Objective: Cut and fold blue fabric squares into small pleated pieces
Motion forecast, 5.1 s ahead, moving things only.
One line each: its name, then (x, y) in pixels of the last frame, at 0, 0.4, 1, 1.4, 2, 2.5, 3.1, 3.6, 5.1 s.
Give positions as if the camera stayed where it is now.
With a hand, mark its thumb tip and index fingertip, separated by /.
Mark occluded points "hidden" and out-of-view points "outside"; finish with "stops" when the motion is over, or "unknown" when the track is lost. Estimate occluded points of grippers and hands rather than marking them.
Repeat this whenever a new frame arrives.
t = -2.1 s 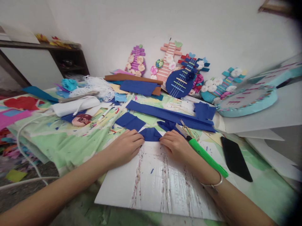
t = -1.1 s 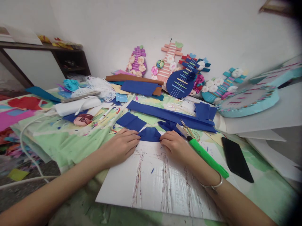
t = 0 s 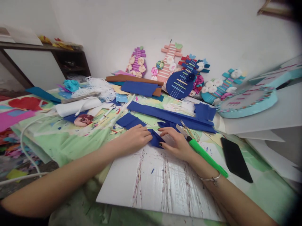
left hand: (148, 140)/(148, 141) (150, 139)/(150, 139) (145, 136)/(148, 134) (146, 137)/(147, 139) (145, 138)/(145, 139) (143, 137)/(144, 139) (145, 138)/(144, 139) (144, 136)/(144, 139) (146, 142)/(152, 144)
right hand: (161, 143)/(161, 138) (161, 139)/(159, 142) (165, 139)/(161, 141) (163, 140)/(160, 142) (164, 140)/(162, 142) (162, 139)/(162, 141) (162, 140)/(162, 141) (163, 140)/(162, 141) (162, 144)/(153, 144)

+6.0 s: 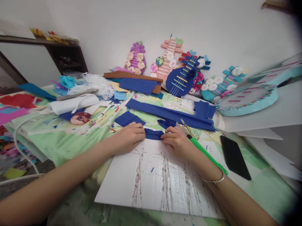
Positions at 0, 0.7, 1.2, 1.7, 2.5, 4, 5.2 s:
blue fabric piece, pleated: (154, 134) (154, 134) (154, 134) (154, 138) (155, 138) (158, 139) (155, 141)
left hand: (144, 138)/(145, 143) (140, 138)/(143, 143) (150, 139)/(154, 130) (153, 140)/(154, 136) (148, 138)/(152, 135) (150, 140)/(152, 135) (157, 141)/(152, 130)
right hand: (165, 141)/(162, 145) (170, 135)/(165, 138) (160, 139)/(156, 131) (156, 141)/(155, 140) (165, 140)/(162, 135) (168, 136)/(171, 139) (153, 149)/(155, 146)

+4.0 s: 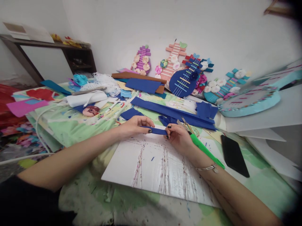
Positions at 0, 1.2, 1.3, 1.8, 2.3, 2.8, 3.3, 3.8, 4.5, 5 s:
left hand: (152, 132)/(153, 128) (158, 133)/(154, 123) (158, 133)/(154, 123) (157, 138)/(156, 124) (155, 132)/(154, 125) (156, 131)/(155, 129) (155, 131)/(159, 133) (154, 131)/(158, 132) (153, 131)/(155, 129) (149, 132)/(152, 131)
right hand: (168, 129)/(170, 132) (154, 140)/(156, 138) (155, 138)/(157, 134) (158, 134)/(154, 126) (160, 129)/(163, 129) (161, 128)/(165, 130) (162, 128)/(166, 131) (166, 127)/(168, 124) (164, 130)/(163, 127) (163, 133)/(161, 133)

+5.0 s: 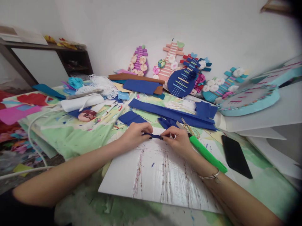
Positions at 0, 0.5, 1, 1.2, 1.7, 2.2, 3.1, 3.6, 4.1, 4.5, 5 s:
blue fabric piece, pleated: (155, 136) (171, 125) (168, 125) (167, 124) (167, 122) (163, 121) stops
blue fabric square: (132, 118) (132, 118) (138, 121) (138, 121) (139, 119) (136, 118) (135, 115) (135, 117) (141, 124) (143, 130) (142, 127)
stack of blue fabric squares: (131, 119) (131, 119) (131, 119) (131, 119) (131, 119) (137, 120) (134, 116) (136, 120) (141, 125) (142, 131) (142, 128)
left hand: (149, 135)/(151, 134) (135, 119)/(138, 117) (140, 127)/(138, 124) (136, 126)/(137, 123) (140, 124)/(137, 123) (134, 123)/(137, 123) (135, 119)/(139, 122) (135, 117)/(135, 118) (144, 125)/(142, 127) (142, 138)/(143, 134) (140, 132)/(142, 135)
right hand: (163, 136)/(161, 136) (175, 126)/(172, 124) (174, 127)/(170, 126) (173, 128)/(169, 128) (173, 129)/(168, 126) (172, 129)/(165, 129) (173, 128)/(168, 125) (171, 129)/(166, 129) (169, 129)/(164, 129) stops

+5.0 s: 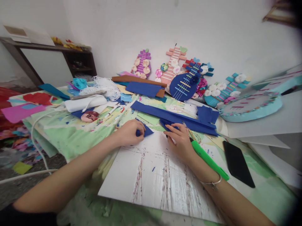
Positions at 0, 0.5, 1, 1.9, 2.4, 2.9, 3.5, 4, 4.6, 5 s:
blue fabric square: (145, 131) (146, 132) (146, 135) (153, 137) (151, 138) (152, 139) (152, 138) (154, 136) stops
stack of blue fabric squares: (144, 132) (144, 134) (141, 130) (136, 125) (139, 128) (130, 121) stops
left hand: (142, 135)/(143, 138) (142, 136)/(144, 139) (144, 130)/(145, 132) (151, 151)/(157, 135) (140, 133)/(144, 119) (139, 141)/(146, 146) (146, 136)/(151, 128) (144, 134)/(151, 126) (146, 131)/(142, 133) (151, 135)/(146, 133)
right hand: (169, 134)/(163, 133) (169, 135)/(162, 133) (168, 135)/(162, 130) (164, 146)/(161, 148) (165, 146)/(160, 148) (165, 144)/(163, 148) (165, 143)/(161, 145) (165, 145)/(161, 149) stops

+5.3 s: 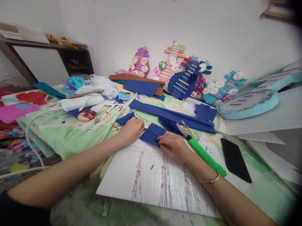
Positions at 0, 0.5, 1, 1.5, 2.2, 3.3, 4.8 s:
blue fabric square: (152, 134) (154, 137) (158, 143) (152, 140) (148, 137) stops
gold-handled scissors: (187, 129) (187, 129) (187, 129) (187, 129) (187, 129) (187, 128) (162, 139)
left hand: (143, 127)/(142, 130) (148, 136)/(147, 134) (149, 144)/(155, 134) (154, 135)/(154, 128) (153, 136)/(152, 132) (151, 133)/(148, 127) (152, 133)/(154, 130)
right hand: (161, 144)/(158, 149) (159, 146)/(156, 150) (160, 138)/(161, 125) (160, 138)/(160, 134) (203, 138)/(203, 139) (186, 132)/(190, 130) (159, 149)/(166, 148)

